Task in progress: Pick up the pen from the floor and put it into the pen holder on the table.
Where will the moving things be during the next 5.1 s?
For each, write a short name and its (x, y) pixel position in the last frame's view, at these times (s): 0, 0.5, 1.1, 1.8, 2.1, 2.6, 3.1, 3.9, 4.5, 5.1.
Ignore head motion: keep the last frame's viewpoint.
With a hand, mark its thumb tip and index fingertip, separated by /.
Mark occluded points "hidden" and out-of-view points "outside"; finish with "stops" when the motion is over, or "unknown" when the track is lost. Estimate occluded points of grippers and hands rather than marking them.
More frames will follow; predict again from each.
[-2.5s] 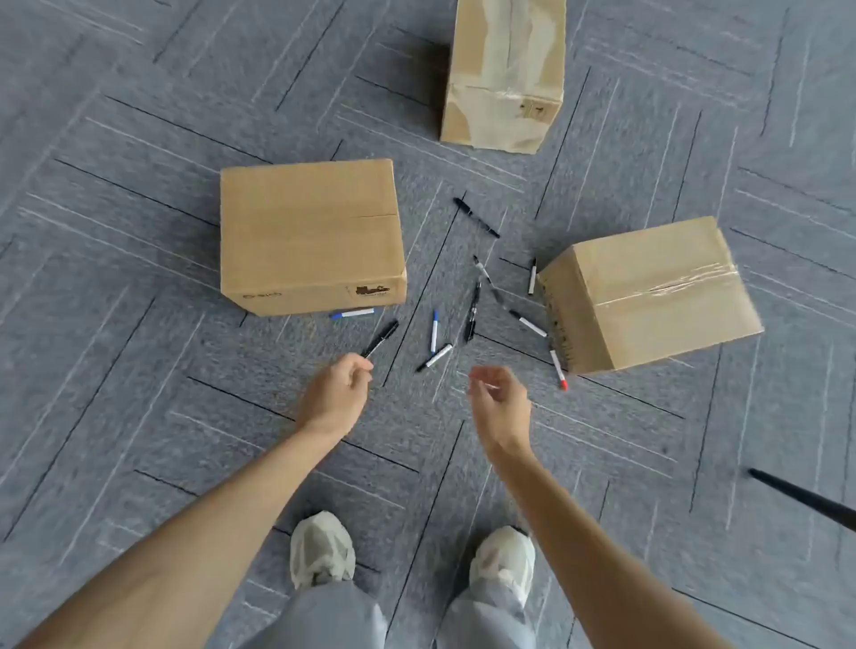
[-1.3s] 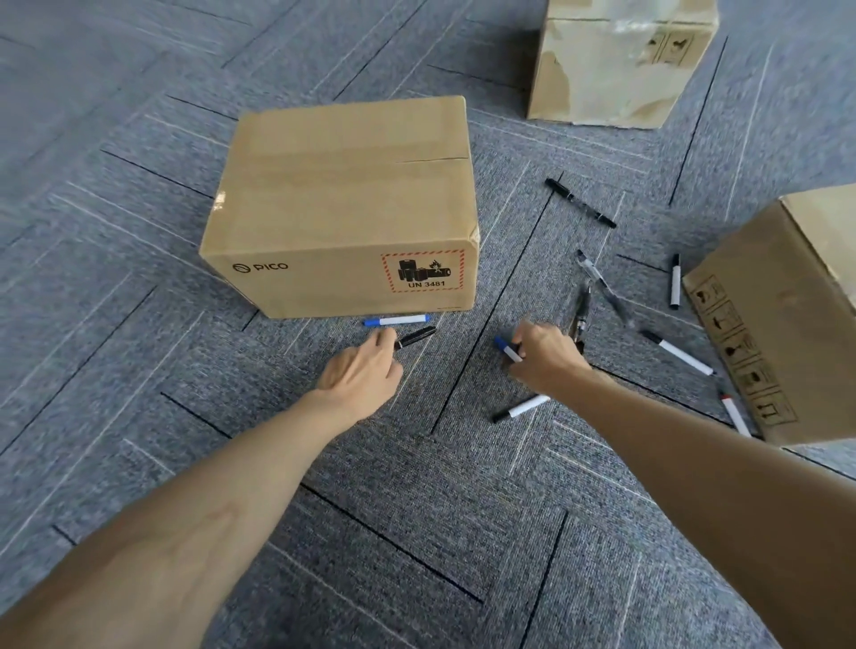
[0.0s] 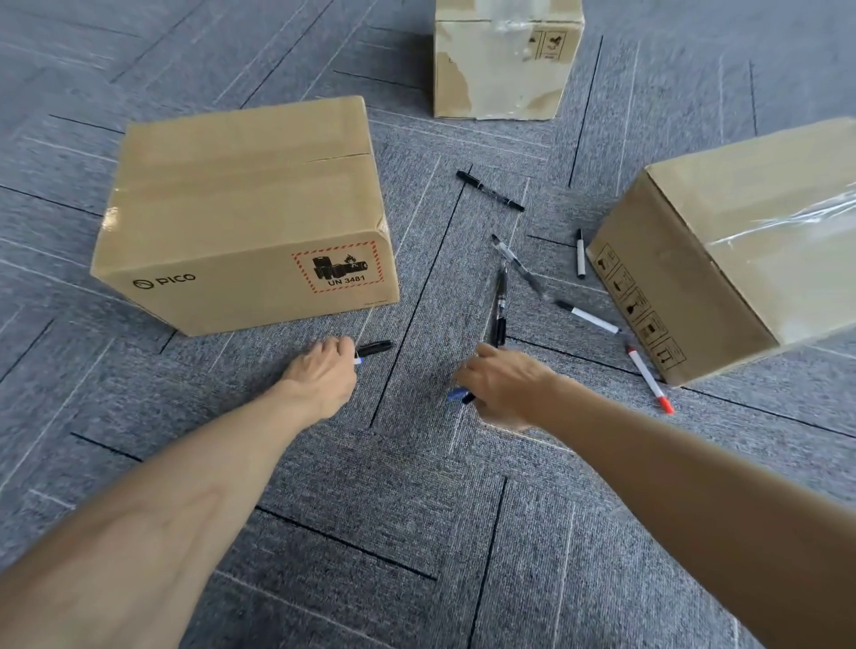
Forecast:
bunch of mostly black pens: (370, 351) (465, 302) (493, 292) (513, 291) (507, 274) (496, 236) (510, 246) (460, 216) (469, 194) (479, 172)
bunch of white markers with colored caps: (467, 393) (604, 337) (620, 367) (569, 305) (568, 304) (585, 271) (619, 285) (582, 231) (565, 222) (562, 242)
left hand: (337, 365)/(343, 349) (454, 321)/(452, 318) (496, 296)/(473, 304) (510, 298)/(490, 302) (508, 282)/(490, 296) (510, 251)/(491, 258) (527, 267)/(508, 274) (472, 227)/(461, 250) (481, 211)/(466, 224) (488, 189)/(479, 198)
right hand: (467, 392)/(463, 381) (613, 349)/(605, 344) (646, 382)/(632, 379) (586, 314)/(575, 300) (587, 316)/(578, 309) (574, 267)/(582, 277) (606, 280)/(612, 294) (547, 215)/(562, 233) (557, 219)/(567, 232) (574, 252)/(578, 240)

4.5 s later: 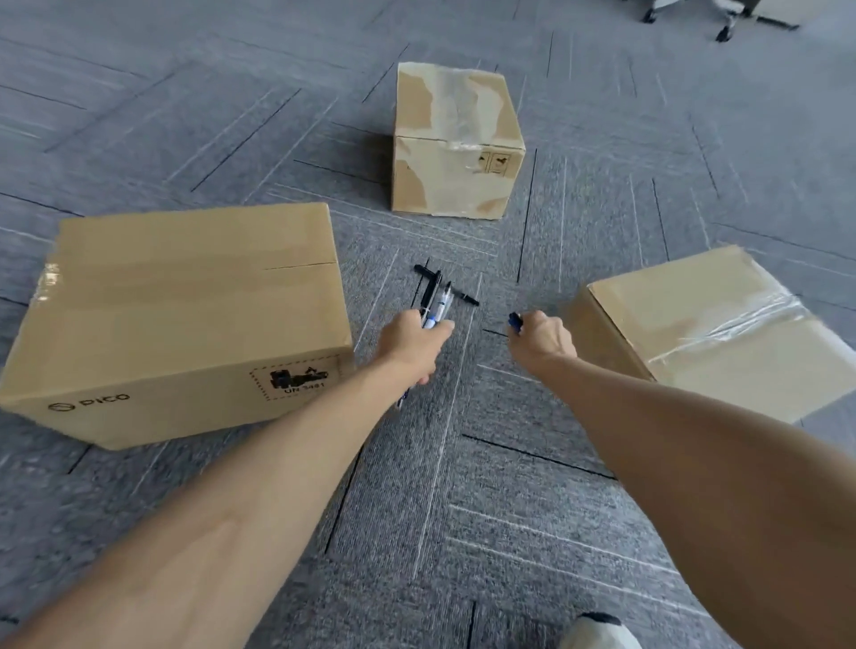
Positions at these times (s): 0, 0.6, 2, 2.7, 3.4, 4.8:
bunch of mostly black pens: (433, 306) (437, 279) (460, 287) (438, 304) hidden hidden
bunch of white markers with colored caps: (520, 325) (516, 336) (521, 288) (563, 273) hidden hidden
left hand: (445, 322)/(431, 334) (448, 292)/(440, 302) (440, 289)/(434, 274) (474, 263)/(475, 282) unknown
right hand: (513, 324)/(522, 335) (528, 348)/(530, 336) (512, 284)/(510, 293) (542, 263)/(541, 282) unknown

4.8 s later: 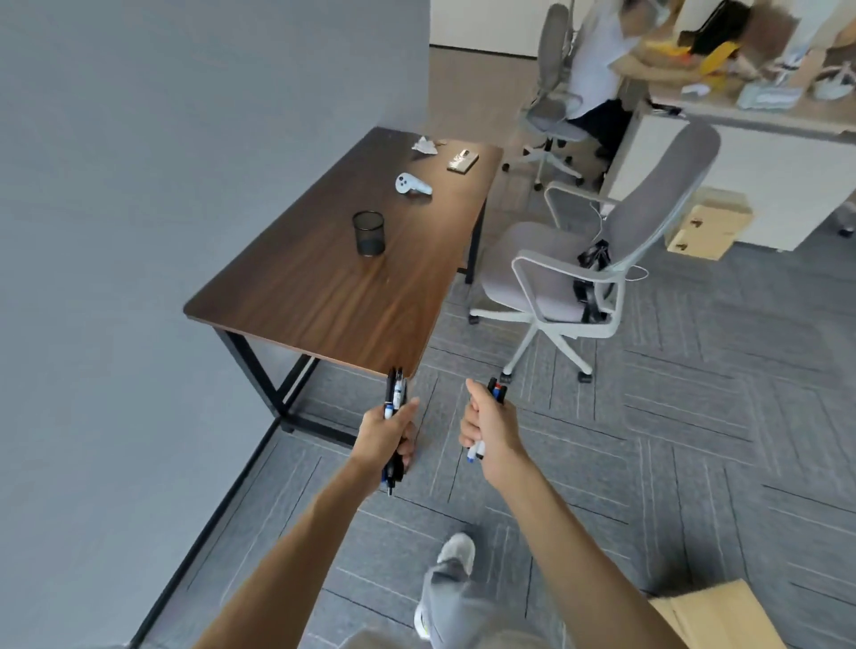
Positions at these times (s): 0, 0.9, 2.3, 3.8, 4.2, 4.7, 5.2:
bunch of mostly black pens: (393, 426) (322, 259) (360, 197) (358, 219) stops
bunch of white markers with colored caps: (487, 419) (382, 267) (408, 230) (380, 213) (375, 223) stops
left hand: (418, 403)/(402, 421) (335, 238)/(325, 247) (366, 191)/(365, 195) (319, 213)/(326, 215) (321, 212)/(327, 217) (326, 211)/(335, 215) (386, 242)/(397, 247)
right hand: (464, 387)/(483, 413) (373, 245)/(372, 251) (410, 210)/(400, 216) (377, 190)/(381, 206) (370, 205)/(376, 211) (374, 203)/(374, 207) (421, 242)/(419, 241)

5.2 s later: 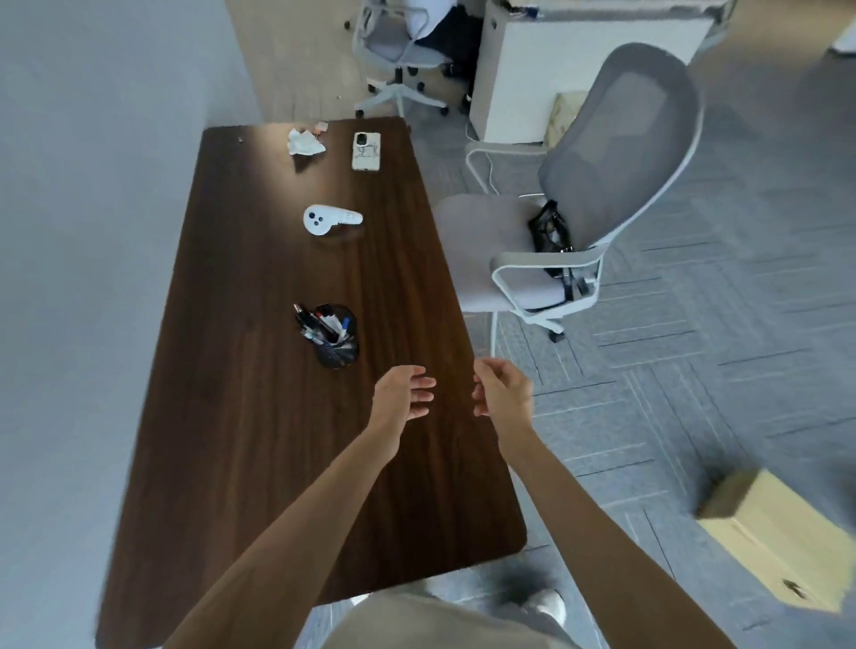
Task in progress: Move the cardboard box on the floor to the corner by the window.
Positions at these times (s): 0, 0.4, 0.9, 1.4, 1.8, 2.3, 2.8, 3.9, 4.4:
brown PICO cardboard box: (780, 538) (780, 538) (780, 538) (780, 538) (780, 538) (780, 538) (780, 538) (787, 536) outside
left hand: (411, 375)/(426, 372) (615, 430)/(626, 438) outside outside outside outside outside (840, 526)/(800, 515) outside
right hand: (477, 364)/(474, 364) (703, 454)/(692, 460) outside outside outside outside outside (801, 562)/(776, 563) outside

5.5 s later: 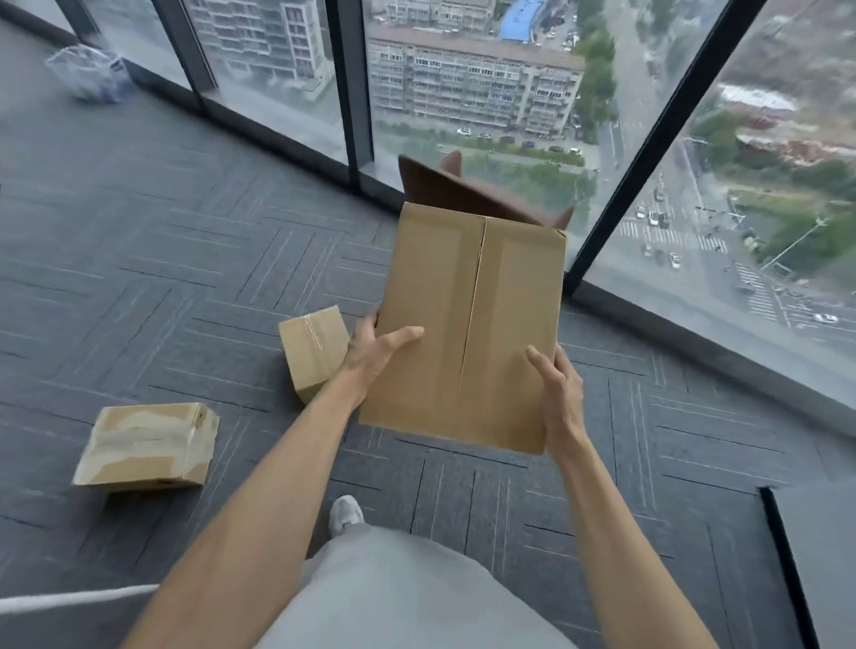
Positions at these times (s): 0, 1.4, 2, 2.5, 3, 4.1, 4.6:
brown PICO cardboard box: (468, 328) (840, 264) outside outside outside outside outside
left hand: (425, 323)/(394, 306) (817, 238)/(789, 235) outside outside outside outside outside
right hand: (527, 346)/(530, 330) outside outside outside outside outside outside

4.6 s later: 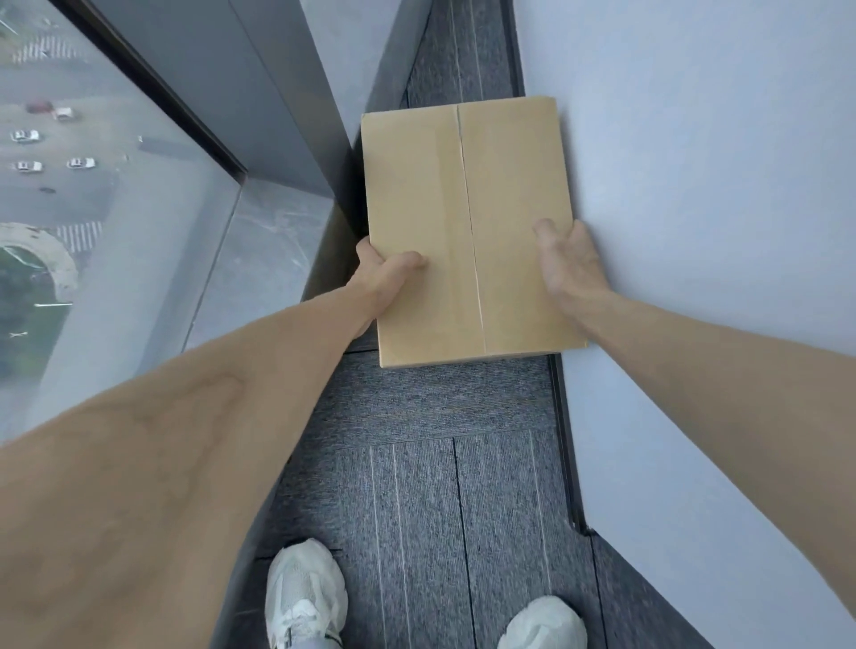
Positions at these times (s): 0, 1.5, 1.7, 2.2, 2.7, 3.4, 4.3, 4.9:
brown PICO cardboard box: (472, 233) (476, 258) (476, 258) (476, 258) (476, 258) hidden hidden hidden

